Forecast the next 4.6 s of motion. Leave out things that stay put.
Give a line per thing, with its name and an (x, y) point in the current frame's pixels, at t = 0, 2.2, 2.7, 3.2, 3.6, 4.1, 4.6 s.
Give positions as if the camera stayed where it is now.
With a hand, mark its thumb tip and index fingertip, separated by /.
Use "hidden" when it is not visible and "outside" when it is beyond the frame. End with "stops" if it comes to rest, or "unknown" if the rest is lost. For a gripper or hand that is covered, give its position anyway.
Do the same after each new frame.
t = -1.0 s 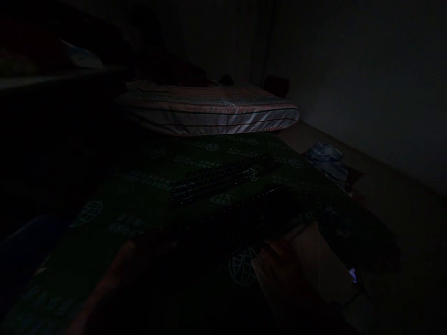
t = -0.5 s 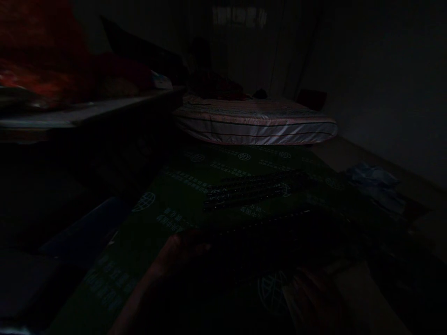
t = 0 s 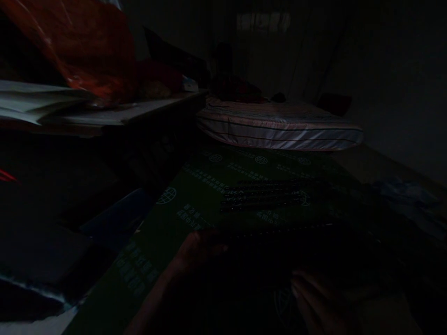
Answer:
right hand: (300, 295)/(289, 283) outside outside (278, 334)/outside (271, 325)/(271, 333) (265, 285)/(256, 284) (247, 205)/(245, 209)

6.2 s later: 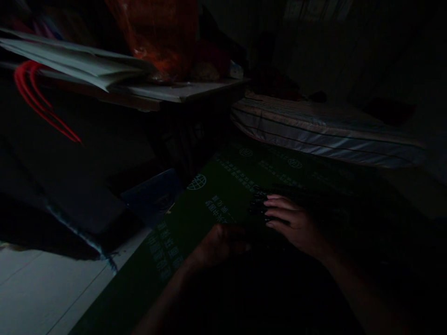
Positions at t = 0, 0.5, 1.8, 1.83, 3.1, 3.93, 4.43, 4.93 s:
small black keycap: (265, 213) (262, 253) (263, 259) (263, 259) (264, 264) (261, 259) (256, 254) (252, 249)
left hand: (251, 249)/(251, 244) (259, 253)/(264, 251) (261, 261)/(267, 258) (261, 261)/(267, 258) (258, 261)/(265, 257) (254, 258)/(261, 251) unknown
right hand: (268, 222)/(263, 218) (266, 259)/(258, 251) (269, 266)/(260, 260) (269, 266)/(260, 260) (270, 267)/(259, 261) (267, 261)/(253, 252) (249, 253)/(241, 239) (251, 250)/(241, 239)

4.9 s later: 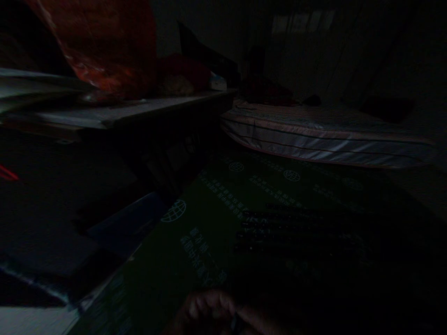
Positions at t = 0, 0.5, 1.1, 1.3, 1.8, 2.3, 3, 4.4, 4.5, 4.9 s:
small black keycap: (234, 322) (243, 318) outside outside outside outside (265, 301) (252, 325) stops
left hand: (225, 306)/(235, 301) (237, 324)/(245, 312) outside outside outside outside (226, 280)/(227, 268) (234, 296)/(233, 278) (236, 301)/(235, 279) (249, 325)/(248, 286)
right hand: (236, 318)/(219, 305) (254, 327)/(238, 312) outside outside outside outside (271, 305)/(263, 301) (258, 330)/outside (258, 331)/outside (257, 331)/outside

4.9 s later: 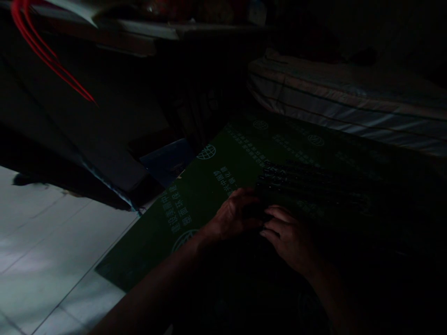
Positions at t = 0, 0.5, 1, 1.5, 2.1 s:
right hand: (265, 230)/(265, 234) (264, 230)/(265, 235) (264, 231)/(263, 230) (265, 231)/(265, 229) (273, 216)/(269, 216)

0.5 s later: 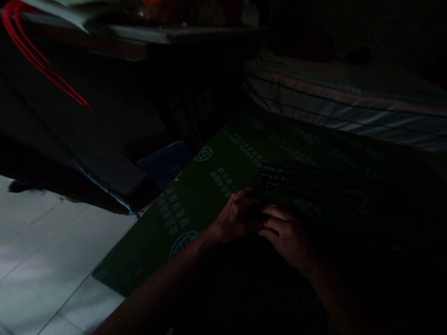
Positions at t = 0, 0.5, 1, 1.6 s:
right hand: (262, 230)/(262, 235) (261, 231)/(260, 230) (263, 231)/(263, 229) (270, 216)/(266, 216)

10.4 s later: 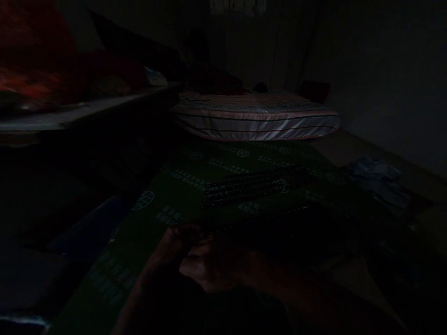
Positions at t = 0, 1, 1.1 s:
right hand: (191, 276)/(191, 279) (234, 210)/(232, 216) (234, 210)/(233, 215)

